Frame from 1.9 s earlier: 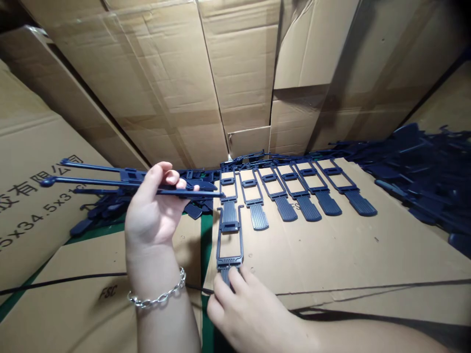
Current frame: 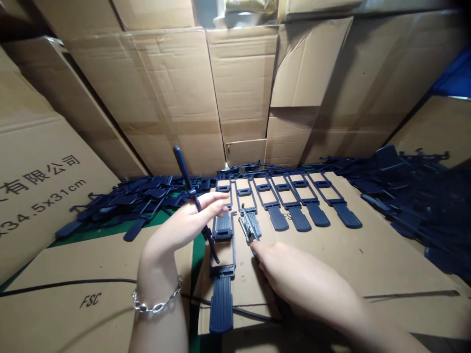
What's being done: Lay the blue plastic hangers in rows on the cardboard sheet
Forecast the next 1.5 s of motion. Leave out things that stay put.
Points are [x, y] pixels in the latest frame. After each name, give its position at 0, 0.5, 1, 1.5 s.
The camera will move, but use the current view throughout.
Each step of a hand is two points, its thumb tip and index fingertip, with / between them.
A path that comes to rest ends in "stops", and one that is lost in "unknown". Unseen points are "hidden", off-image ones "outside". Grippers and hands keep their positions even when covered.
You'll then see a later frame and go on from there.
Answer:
blue plastic hanger: [250, 230] [251, 276] [252, 281] [263, 282]
blue plastic hanger: [196, 201] [214, 200] [216, 199] [210, 242]
left hand: [223, 202]/[229, 199] [237, 209]/[240, 203] [241, 214]/[244, 207] [218, 201]/[235, 256]
right hand: [276, 264]/[259, 265] [272, 264]/[254, 253] [265, 268]/[257, 237] [268, 225]/[256, 191]

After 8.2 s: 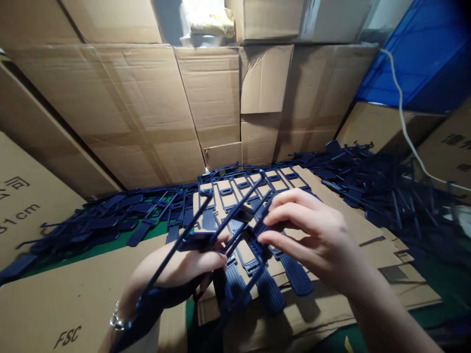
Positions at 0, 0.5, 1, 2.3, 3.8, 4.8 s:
blue plastic hanger: [249, 230] [299, 235] [334, 238] [302, 242] stops
blue plastic hanger: hidden [152, 185] [142, 181] [221, 209] [327, 219] [337, 236]
blue plastic hanger: hidden [126, 228] [122, 222] [197, 228] [238, 176] [276, 191]

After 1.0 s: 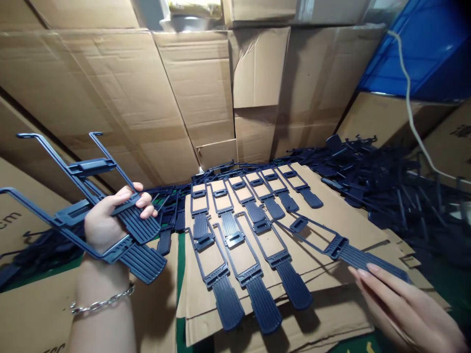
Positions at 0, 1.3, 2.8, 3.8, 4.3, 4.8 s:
blue plastic hanger: [335, 246] [300, 252] [302, 249] stops
blue plastic hanger: [114, 191] [208, 221] [328, 226] [338, 244] [349, 243] [349, 243]
blue plastic hanger: [92, 240] [181, 242] [229, 179] [272, 196] [320, 200] [373, 212]
left hand: [131, 200]/[141, 190] [230, 220]/[233, 214] [252, 177]/[246, 166] [268, 177]/[276, 179] [317, 177]/[326, 181] unknown
right hand: [373, 287]/[357, 272] [330, 294]/[325, 278] [346, 253]/[338, 232] [341, 256]/[327, 249] [344, 220]/[346, 191] [381, 229]/[390, 208]

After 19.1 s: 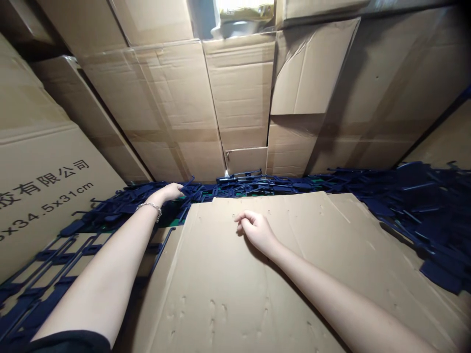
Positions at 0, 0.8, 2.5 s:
left hand: [183, 197]/[182, 197] [195, 208]/[191, 205] unknown
right hand: [244, 223]/[236, 224] [248, 220]/[239, 217] [247, 216]/[240, 212]

